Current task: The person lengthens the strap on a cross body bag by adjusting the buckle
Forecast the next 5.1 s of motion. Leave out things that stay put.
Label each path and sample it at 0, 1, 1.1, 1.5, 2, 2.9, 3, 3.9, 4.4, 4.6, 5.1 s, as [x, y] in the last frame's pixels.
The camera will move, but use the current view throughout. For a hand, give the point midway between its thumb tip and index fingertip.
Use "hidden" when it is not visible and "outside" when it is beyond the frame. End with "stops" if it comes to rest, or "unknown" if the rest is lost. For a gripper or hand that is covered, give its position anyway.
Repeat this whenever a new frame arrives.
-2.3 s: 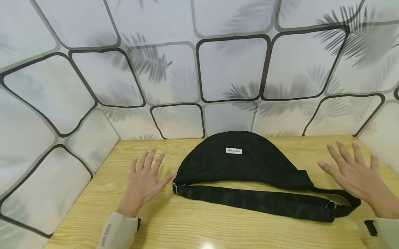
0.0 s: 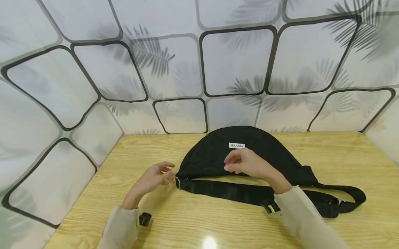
left hand: [176, 169] [180, 174] [180, 175] [181, 174] [186, 169] [188, 173] [188, 173] [194, 174] stops
right hand: [225, 166] [213, 178] [212, 178] [208, 179] [206, 181] [202, 176] [201, 175] [197, 174] [206, 176] [201, 175] [207, 178]

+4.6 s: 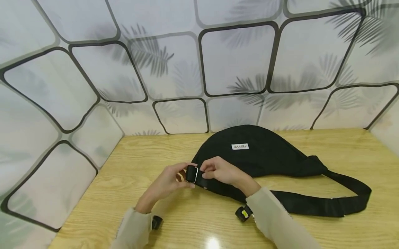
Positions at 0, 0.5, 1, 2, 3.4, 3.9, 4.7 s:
right hand: [202, 176] [209, 180] [200, 176] [198, 174] [196, 175] [211, 172] [230, 174]

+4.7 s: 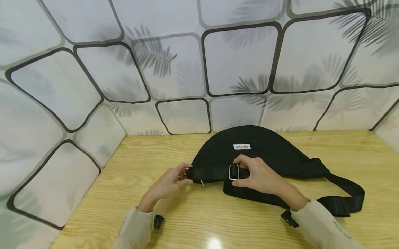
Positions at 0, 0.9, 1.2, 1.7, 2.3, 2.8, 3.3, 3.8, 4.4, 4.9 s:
left hand: [193, 174] [193, 175] [200, 169] [235, 173] [238, 170] [241, 176] [240, 172] [243, 172] stops
right hand: [232, 175] [239, 176] [237, 173] [236, 174] [240, 170] [248, 177] [253, 175] [247, 173] [250, 174] [247, 172]

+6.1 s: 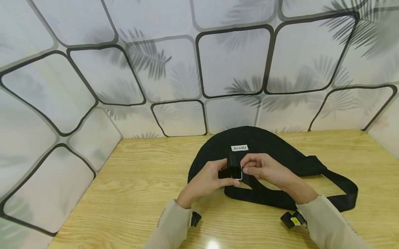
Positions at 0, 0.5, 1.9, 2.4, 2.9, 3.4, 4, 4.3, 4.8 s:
left hand: [238, 176] [238, 175] [235, 174] [228, 175] [217, 174] [212, 177] [214, 179] [225, 174] [244, 178]
right hand: [242, 170] [242, 167] [237, 172] [244, 174] [252, 172] [260, 178] [258, 176] [251, 176] [245, 176]

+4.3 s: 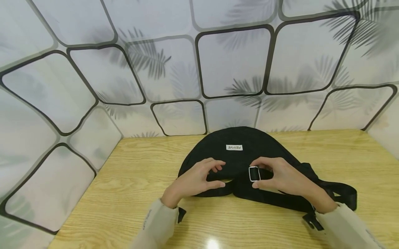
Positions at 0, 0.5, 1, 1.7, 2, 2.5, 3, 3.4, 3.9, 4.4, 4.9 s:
left hand: [225, 174] [243, 178] [245, 179] [241, 169] [244, 171] [244, 172] [248, 175] [244, 171] [245, 170] [248, 178] [243, 174]

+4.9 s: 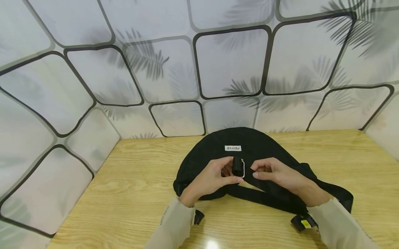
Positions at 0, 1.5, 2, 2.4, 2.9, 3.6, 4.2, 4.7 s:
left hand: [242, 175] [247, 181] [246, 181] [245, 186] [246, 182] [244, 180] [235, 179] [230, 178]
right hand: [251, 176] [251, 172] [255, 170] [251, 166] [241, 175] [247, 178] [262, 173] [272, 173]

